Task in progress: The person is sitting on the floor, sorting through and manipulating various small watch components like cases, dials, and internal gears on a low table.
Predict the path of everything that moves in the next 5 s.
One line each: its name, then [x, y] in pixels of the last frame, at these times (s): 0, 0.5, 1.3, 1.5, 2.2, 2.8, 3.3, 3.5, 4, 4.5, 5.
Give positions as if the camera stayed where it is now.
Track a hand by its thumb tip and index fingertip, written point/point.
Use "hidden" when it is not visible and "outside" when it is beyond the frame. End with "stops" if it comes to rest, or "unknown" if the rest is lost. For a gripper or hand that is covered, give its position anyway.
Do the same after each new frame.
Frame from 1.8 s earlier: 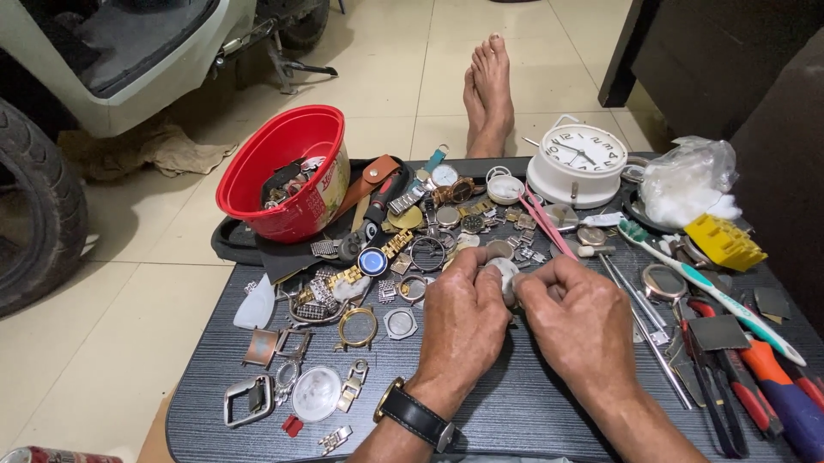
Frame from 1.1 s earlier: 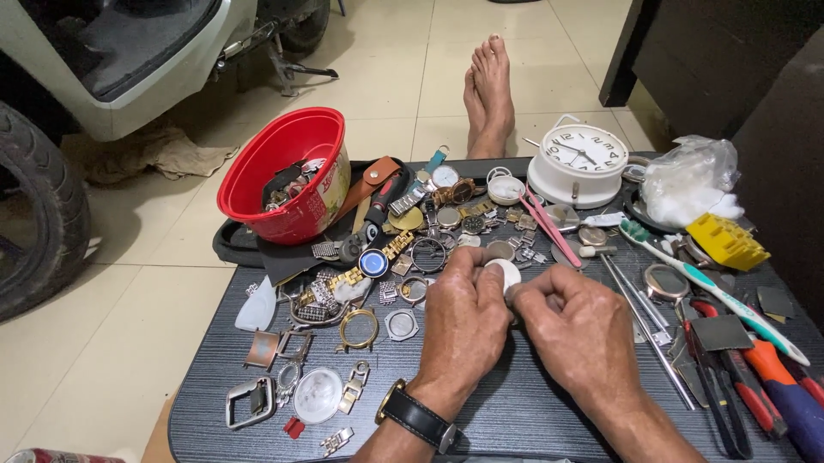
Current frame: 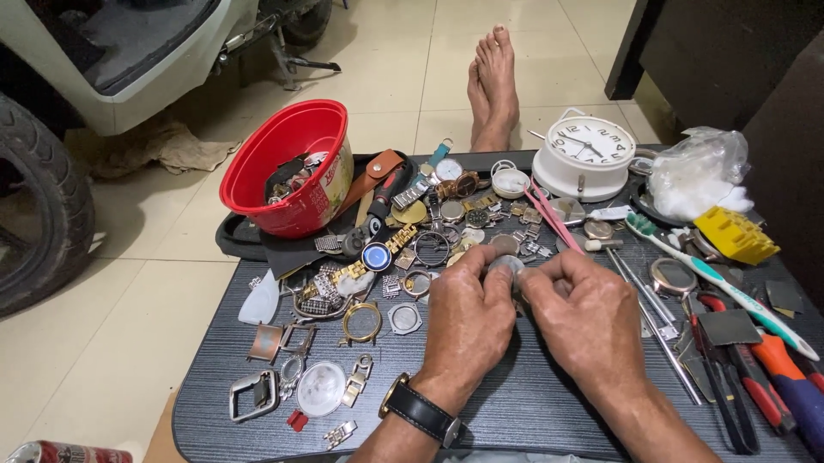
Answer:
left hand: [503, 272]/[513, 252] [503, 273]/[514, 249] [496, 268]/[509, 251] [495, 269]/[504, 251] [493, 266]/[505, 252] [492, 266]/[512, 249] [493, 266]/[509, 242] [494, 267]/[490, 238] [495, 268]/[507, 249] stops
right hand: [532, 280]/[534, 297] [531, 279]/[533, 294] [531, 292]/[535, 308] [530, 291]/[532, 306] [528, 296]/[532, 310] [536, 292]/[532, 305] [526, 293]/[527, 304] [527, 297]/[528, 307] [529, 292]/[533, 308] [532, 291]/[534, 308] [533, 287]/[534, 299]

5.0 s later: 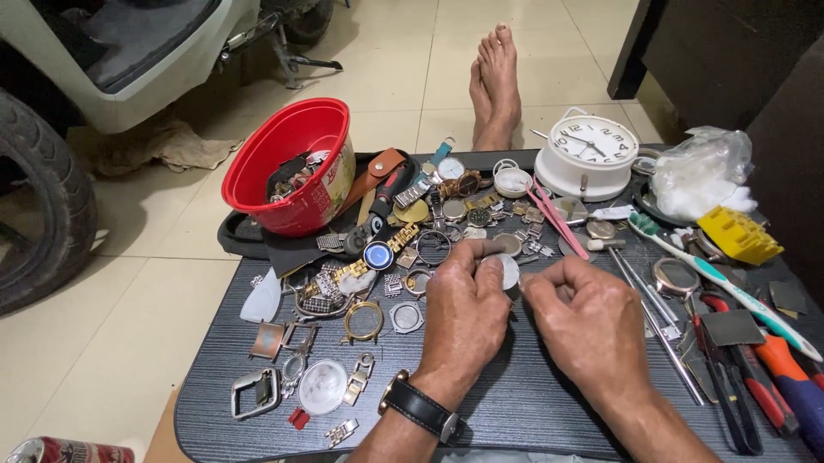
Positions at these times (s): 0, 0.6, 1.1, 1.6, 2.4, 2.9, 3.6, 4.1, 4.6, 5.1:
small piece of gray sandpaper: [516, 292] [528, 269] [516, 285] [517, 290] stops

